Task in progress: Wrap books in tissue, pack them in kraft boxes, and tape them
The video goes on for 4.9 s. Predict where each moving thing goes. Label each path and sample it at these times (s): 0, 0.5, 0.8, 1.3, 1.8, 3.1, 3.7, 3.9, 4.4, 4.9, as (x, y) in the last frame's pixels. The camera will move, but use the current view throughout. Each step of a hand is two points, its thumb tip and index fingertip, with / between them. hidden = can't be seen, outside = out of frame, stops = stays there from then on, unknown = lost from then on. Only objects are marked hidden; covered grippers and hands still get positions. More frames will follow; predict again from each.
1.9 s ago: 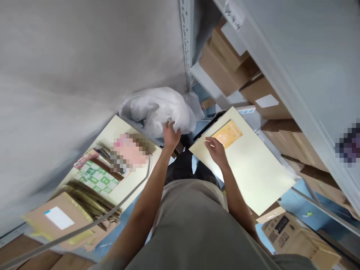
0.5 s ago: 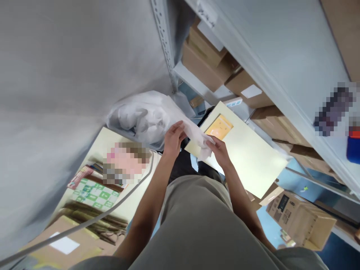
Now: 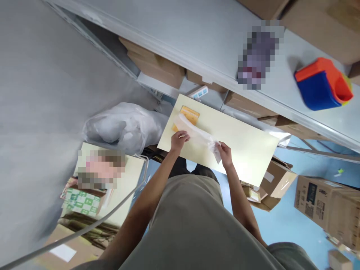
white tissue sheet: (197, 135) (227, 152) (225, 152) (226, 151) (226, 150) (223, 144) (220, 144) (222, 144) (228, 147) (231, 146)
left hand: (190, 134)/(186, 133) (210, 147)/(209, 143) (207, 149)/(206, 147) (207, 146)/(205, 146) (205, 143)/(202, 137) (197, 142)/(197, 143) (193, 140)/(193, 140) (196, 140)/(195, 140) (205, 137)/(201, 134) (206, 133)/(204, 134)
right hand: (216, 143)/(215, 144) (245, 149)/(242, 150) (238, 149)/(239, 151) (242, 144)/(240, 144) (229, 142)/(228, 138) (214, 136)/(213, 132) (228, 136)/(228, 136) (231, 139)/(231, 138) (247, 153)/(247, 149) (250, 149)/(250, 147)

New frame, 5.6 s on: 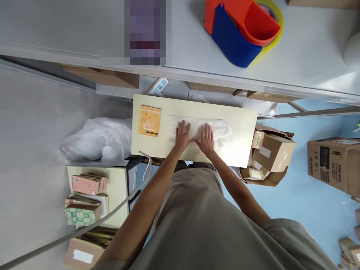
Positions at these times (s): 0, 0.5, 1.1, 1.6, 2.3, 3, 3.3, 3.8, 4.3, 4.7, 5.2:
white tissue sheet: (200, 131) (201, 131) (197, 133) (194, 134) (194, 134) (194, 134) (197, 132) (197, 133) (193, 131) (191, 131) (190, 132)
orange book: (150, 121) (150, 121) (150, 121) (150, 122) (150, 125) (207, 135) (207, 133) (206, 132) stops
left hand: (196, 140)/(189, 124) (194, 142)/(186, 123) (186, 143)/(183, 123) (143, 131)/(141, 123) (140, 127)/(142, 130) (199, 137)/(199, 136) (199, 134)/(199, 133) (196, 134)/(197, 133) (199, 136)/(197, 134) (200, 140)/(197, 134) (213, 145)/(203, 137)
right hand: (194, 139)/(204, 126) (202, 141)/(212, 127) (209, 139)/(220, 127) (158, 141)/(161, 132) (153, 135)/(160, 129) (213, 143)/(213, 139) (220, 141)/(220, 138) (222, 140)/(225, 144) (202, 142)/(202, 136) (211, 138)/(206, 134) (210, 132)/(204, 123)

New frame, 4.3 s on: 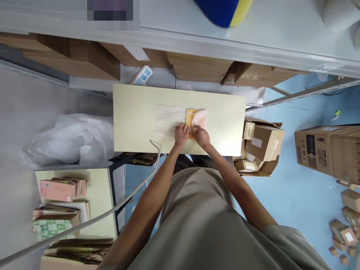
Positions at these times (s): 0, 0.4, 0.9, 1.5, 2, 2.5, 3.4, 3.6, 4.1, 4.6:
white tissue sheet: (181, 120) (180, 120) (178, 121) (176, 119) (177, 121) (172, 126) (174, 124) (170, 120) (125, 104) (130, 108)
orange book: (195, 122) (194, 123) (194, 121) (194, 120) (189, 122) (175, 125) (177, 123) (173, 121) (128, 104) (132, 108)
left hand: (188, 127)/(186, 125) (190, 131)/(187, 124) (204, 134)/(193, 127) (199, 133)/(197, 129) unknown
right hand: (193, 133)/(192, 127) (201, 127)/(196, 124) (200, 121)/(193, 113) (206, 123)/(198, 117) (196, 116)/(192, 110) (178, 109)/(176, 109) (182, 130)/(188, 125) (177, 128)/(183, 124) (137, 110)/(141, 104) (135, 129)/(136, 122)

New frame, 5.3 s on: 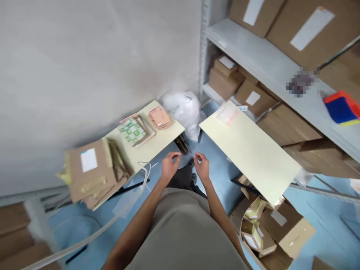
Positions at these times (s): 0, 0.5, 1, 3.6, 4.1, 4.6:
kraft box with white label: (89, 165) (89, 165) (84, 173) (264, 135) (264, 133) (266, 138)
left hand: (178, 156)/(181, 155) (132, 174)/(129, 166) (120, 184)/(110, 170) (251, 117)/(252, 118) (252, 125)/(250, 121) (255, 132)/(256, 127)
right hand: (195, 156)/(194, 154) (158, 170)/(158, 169) (130, 184)/(133, 182) (283, 151)/(282, 149) (281, 147)/(276, 142) (289, 142)/(278, 145)

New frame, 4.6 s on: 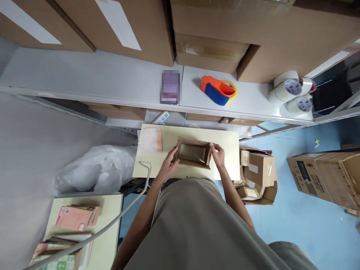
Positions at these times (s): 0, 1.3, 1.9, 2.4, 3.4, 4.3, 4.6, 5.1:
orange and blue tape dispenser: (218, 90) (218, 90) (218, 90) (218, 89) (197, 147) (193, 160) (197, 157) (189, 156)
left hand: (179, 159)/(179, 147) (187, 154)/(186, 149) (185, 155)/(185, 153) (189, 120)/(195, 117) (152, 150)/(157, 140) (162, 156)/(169, 158) (171, 154)/(173, 158) (182, 153)/(182, 156)
right hand: (211, 143)/(208, 147) (214, 155)/(213, 152) (214, 156)/(213, 155) (221, 101)/(223, 91) (184, 160)/(196, 154) (176, 167)/(192, 165) (176, 163)/(195, 162) (168, 161)/(188, 160)

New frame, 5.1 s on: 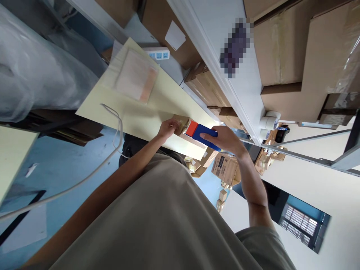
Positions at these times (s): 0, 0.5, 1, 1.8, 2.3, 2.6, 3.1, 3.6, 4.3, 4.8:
kraft box with white label: (182, 126) (184, 129) (188, 133) (187, 138) (193, 139) (193, 139) (195, 138) (195, 141) (189, 139) (199, 145)
orange and blue tape dispenser: (202, 134) (203, 137) (209, 143) (196, 143) (214, 150) (214, 149) (211, 147) (205, 149) (198, 151) (211, 139)
left hand: (181, 123)/(178, 125) (185, 133)/(185, 121) (185, 137)/(190, 128) (186, 147)/(196, 128) (181, 142)/(194, 127) (180, 142)/(194, 126) (183, 142)/(194, 126) (181, 143)/(195, 129) (173, 141)/(187, 126) (192, 140)/(203, 122)
right hand: (198, 133)/(213, 141) (199, 135)/(211, 142) (205, 143)/(216, 149) (202, 146)/(204, 146) (221, 153)/(222, 155) (219, 152)/(221, 153) (218, 149)/(218, 150) (212, 152)/(214, 152) (203, 154)/(204, 154) (218, 145)/(217, 146)

